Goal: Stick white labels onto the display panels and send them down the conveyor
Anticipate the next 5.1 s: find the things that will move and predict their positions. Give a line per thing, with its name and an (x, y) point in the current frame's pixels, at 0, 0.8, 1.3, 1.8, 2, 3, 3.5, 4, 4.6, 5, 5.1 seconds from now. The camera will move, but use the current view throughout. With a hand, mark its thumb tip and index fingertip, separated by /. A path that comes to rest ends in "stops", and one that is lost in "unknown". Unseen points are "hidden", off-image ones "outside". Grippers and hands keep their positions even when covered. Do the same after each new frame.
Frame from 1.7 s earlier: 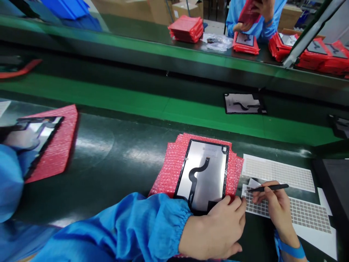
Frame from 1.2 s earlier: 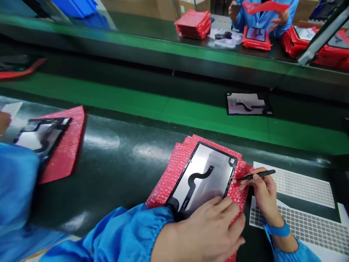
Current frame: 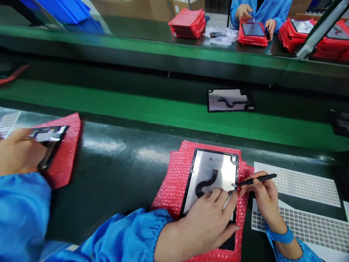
black tweezers: (257, 179) (256, 179) (257, 179) (263, 178) (268, 179) (274, 177) (278, 174) (282, 171) (277, 178) (275, 178) (273, 178)
display panel with black ribbon cable: (212, 191) (212, 191) (212, 191) (212, 191) (212, 191) (228, 193) (256, 99) (247, 85) stops
display panel with black ribbon cable: (230, 100) (230, 100) (230, 100) (230, 100) (230, 100) (230, 100) (230, 100) (173, 82) (189, 229) (203, 213) (203, 210)
red bubble-wrap sleeve: (210, 191) (210, 191) (210, 191) (210, 191) (210, 191) (222, 180) (248, 110) (235, 102) stops
left hand: (238, 228)/(236, 194) (236, 225)/(235, 190) (237, 223)/(235, 188) (235, 218)/(233, 188) (207, 193)/(203, 188) (210, 162)/(205, 145) (225, 89)/(220, 88) (160, 86)/(157, 87) (187, 146)/(189, 139) (198, 177)/(196, 157) (199, 183)/(199, 162)
right hand: (253, 178)/(251, 177) (252, 177)/(250, 177) (253, 177)/(251, 177) (260, 175)/(257, 175) (265, 176)/(262, 174) (270, 175)/(267, 170) unknown

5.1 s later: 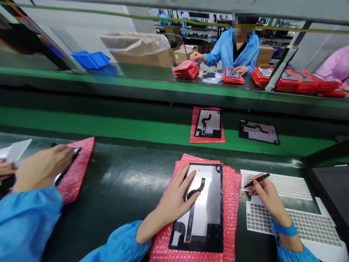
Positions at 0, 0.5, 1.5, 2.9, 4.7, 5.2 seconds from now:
black tweezers: (257, 180) (258, 180) (256, 179) (203, 172) (267, 203) (264, 208)
display panel with black ribbon cable: (200, 206) (200, 206) (201, 198) stops
left hand: (196, 191)/(196, 171) (198, 191)/(199, 171) (242, 222)/(246, 178) (208, 231)/(205, 193) unknown
right hand: (254, 179)/(253, 180) (254, 178)/(254, 179) (253, 177)/(253, 179) (196, 171)/(200, 172) (264, 201)/(263, 202) (258, 207)/(258, 208)

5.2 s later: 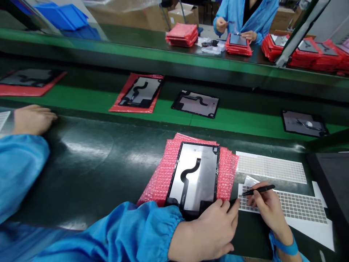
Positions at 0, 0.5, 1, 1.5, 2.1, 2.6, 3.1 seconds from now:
black tweezers: (258, 190) (259, 188) (262, 185) (231, 161) (231, 160) (232, 161) (239, 161)
red bubble-wrap sleeve: (193, 178) (193, 178) (193, 178) (193, 181) (195, 181) (195, 181) (193, 186)
left hand: (237, 248)/(236, 211) (237, 245)/(236, 214) (237, 243)/(235, 215) (217, 206)/(216, 183) (215, 201)/(217, 178) (215, 202)/(217, 175) (179, 172)/(172, 177)
right hand: (253, 189)/(252, 189) (254, 187)/(254, 187) (259, 181)/(259, 183) (228, 159)/(228, 162) (228, 158)/(228, 161) (229, 159)/(228, 161) (237, 159)/(236, 160)

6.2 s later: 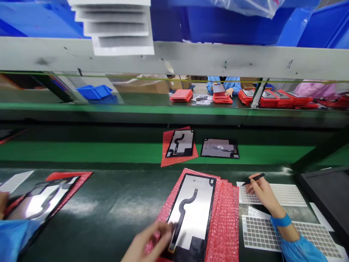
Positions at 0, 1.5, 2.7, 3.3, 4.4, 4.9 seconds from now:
black tweezers: (254, 179) (253, 181) (252, 185) (202, 192) stops
display panel with black ribbon cable: hidden (195, 223) (199, 224) (204, 226) stops
right hand: (251, 179)/(251, 179) (248, 178)/(250, 179) (250, 182)/(251, 182) (197, 192)/(201, 192) (194, 194)/(199, 195) (196, 189)/(200, 191)

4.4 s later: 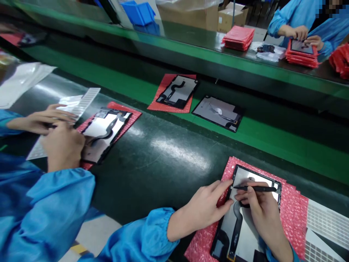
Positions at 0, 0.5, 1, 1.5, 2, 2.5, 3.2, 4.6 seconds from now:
black tweezers: (255, 188) (259, 188) (298, 221) (342, 257) (343, 254) outside outside (305, 212)
display panel with black ribbon cable: (248, 217) (248, 217) (248, 217) (240, 213) (240, 214) (250, 225) (263, 231) (263, 231)
left hand: (230, 201)/(233, 182) (229, 202)/(234, 189) (228, 193)/(226, 181) (227, 190)/(224, 177) (229, 193)/(223, 178) (233, 203)/(228, 186) outside outside/(280, 224)
right hand: (248, 187)/(247, 185) (257, 186)/(253, 184) unknown

